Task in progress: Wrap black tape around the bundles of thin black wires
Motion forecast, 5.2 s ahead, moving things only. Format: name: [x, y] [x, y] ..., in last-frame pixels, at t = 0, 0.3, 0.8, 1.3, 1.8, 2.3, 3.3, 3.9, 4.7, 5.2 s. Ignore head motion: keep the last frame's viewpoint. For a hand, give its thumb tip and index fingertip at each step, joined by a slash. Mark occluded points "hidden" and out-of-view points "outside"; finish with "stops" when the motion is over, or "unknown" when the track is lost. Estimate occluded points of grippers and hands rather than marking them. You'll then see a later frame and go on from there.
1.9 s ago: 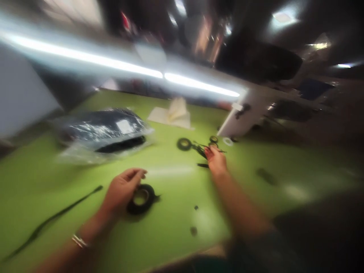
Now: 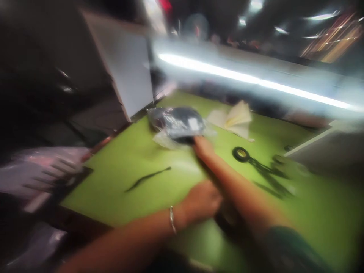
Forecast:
black tape roll: [226, 218] [226, 218] [226, 218] [226, 218] [226, 218] [226, 218] [226, 218] [226, 218] [230, 194] [225, 199]
thin black wire bundle: [191, 140] [194, 143] [201, 158] [212, 164] [211, 169] [206, 172] [208, 184] [211, 181] stops
left hand: [227, 198]/[224, 203] [209, 174]/[207, 177] [195, 162]/[196, 162] [194, 162]/[194, 164] [199, 165]/[198, 168] [202, 159]/[202, 164] [208, 164]/[206, 175] [214, 180]/[213, 186] [224, 189]/[224, 184] [220, 186]/[218, 189]
right hand: [195, 145]/[193, 140] [198, 148]/[195, 148] [208, 162]/[209, 163] [223, 167]/[222, 170] [223, 175]/[221, 176] [215, 181]/[213, 182] [212, 173]/[209, 176] [229, 188]/[229, 189] [225, 196]/[232, 199] [222, 200]/[228, 204]

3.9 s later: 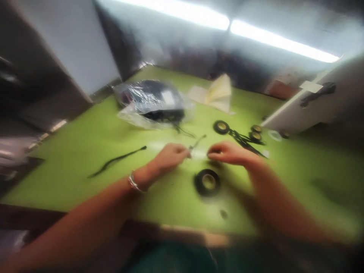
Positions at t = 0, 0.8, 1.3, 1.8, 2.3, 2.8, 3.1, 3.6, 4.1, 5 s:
black tape roll: [208, 183] [207, 162] [203, 167] [193, 170] [201, 177] [201, 171] [200, 175] [197, 182] [201, 184] [194, 171]
thin black wire bundle: [188, 153] [193, 152] [191, 153] [187, 150] [195, 156] [197, 151] [202, 156] [199, 165] [203, 164] [197, 153]
left hand: [191, 151]/[191, 159] [200, 158]/[202, 155] [198, 156]/[196, 161] [196, 152]/[193, 161] [203, 160]/[202, 164] [200, 154]/[200, 161] [201, 159]/[205, 156] [203, 170]/[202, 170] [202, 166]/[197, 171] [195, 155]/[193, 159]
right hand: [208, 158]/[209, 159] [203, 165]/[209, 166] [200, 169]/[206, 172] [192, 180]/[196, 178] [204, 162]/[205, 166] [208, 159]/[207, 161] [205, 160]/[205, 162] [200, 166]/[200, 168] [207, 154]/[204, 160] [196, 171]/[202, 175]

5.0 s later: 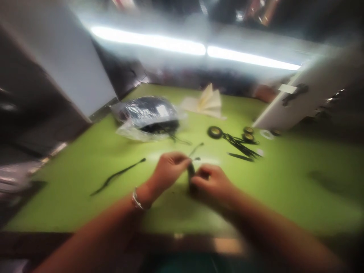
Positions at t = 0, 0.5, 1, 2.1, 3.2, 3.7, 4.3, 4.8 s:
thin black wire bundle: [193, 159] [195, 163] [196, 167] [195, 164] [196, 164] [197, 165] [196, 163] [197, 168]
left hand: [192, 161]/[190, 165] [194, 161]/[195, 170] [196, 170]/[198, 168] [196, 165]/[197, 164] [194, 167]/[197, 166] [195, 166]/[198, 166] [194, 165]/[196, 167] [193, 172]/[199, 168]
right hand: [194, 176]/[200, 179] [201, 165]/[199, 165] [201, 165]/[201, 167] [200, 164]/[200, 163] [200, 165]/[200, 165] [201, 164]/[200, 165] [200, 167]/[196, 163] [203, 169]/[197, 170]

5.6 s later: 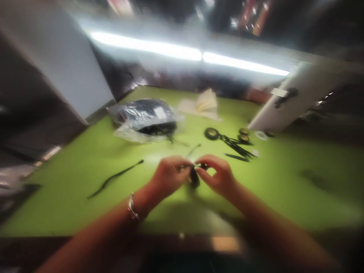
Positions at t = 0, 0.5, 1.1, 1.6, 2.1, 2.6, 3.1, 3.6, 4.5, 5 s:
black tape roll: [194, 177] [197, 180] [190, 180] [196, 180] [201, 184] [195, 189] [193, 181] [198, 178] [193, 195] [188, 178]
left hand: [190, 167]/[195, 167] [192, 169]/[197, 168] [191, 170]/[195, 169] [198, 172]/[198, 172] [197, 174]/[196, 176] [197, 169]/[192, 179] [192, 170]/[194, 172] [198, 174]/[200, 170] [195, 174]/[193, 177] [193, 168]/[191, 174]
right hand: [199, 169]/[195, 165] [199, 168]/[197, 171] [201, 168]/[200, 173] [201, 170]/[199, 173] [201, 172]/[197, 174] [201, 174]/[198, 175] [199, 170]/[195, 170] [202, 169]/[201, 170] [203, 173]/[196, 173] [200, 170]/[196, 166]

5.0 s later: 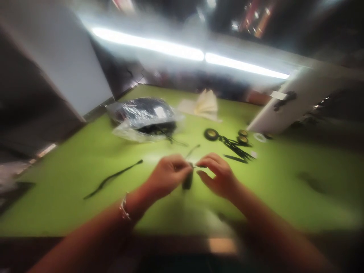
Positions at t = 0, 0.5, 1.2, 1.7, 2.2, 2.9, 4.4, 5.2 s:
black tape roll: [188, 178] [191, 170] [190, 173] [190, 190] [190, 172] [193, 180] [192, 187] [188, 184]
left hand: [192, 168]/[190, 174] [191, 168]/[192, 172] [193, 173]/[196, 173] [194, 170]/[193, 176] [191, 170]/[194, 171] [192, 173]/[197, 170] [194, 174]/[192, 177] [193, 173]/[193, 177]
right hand: [199, 170]/[195, 167] [198, 170]/[195, 171] [201, 169]/[197, 170] [203, 171]/[198, 171] [197, 171]/[197, 172] [199, 170]/[199, 175] [200, 172]/[195, 174] [202, 170]/[199, 172]

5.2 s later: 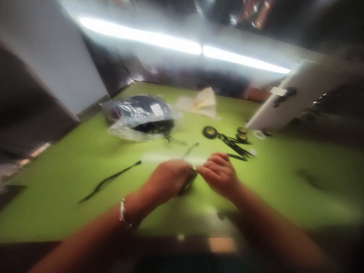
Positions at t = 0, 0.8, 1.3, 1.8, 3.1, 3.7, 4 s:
black tape roll: [187, 184] [188, 186] [190, 171] [195, 188] [190, 184] [189, 191] [188, 182]

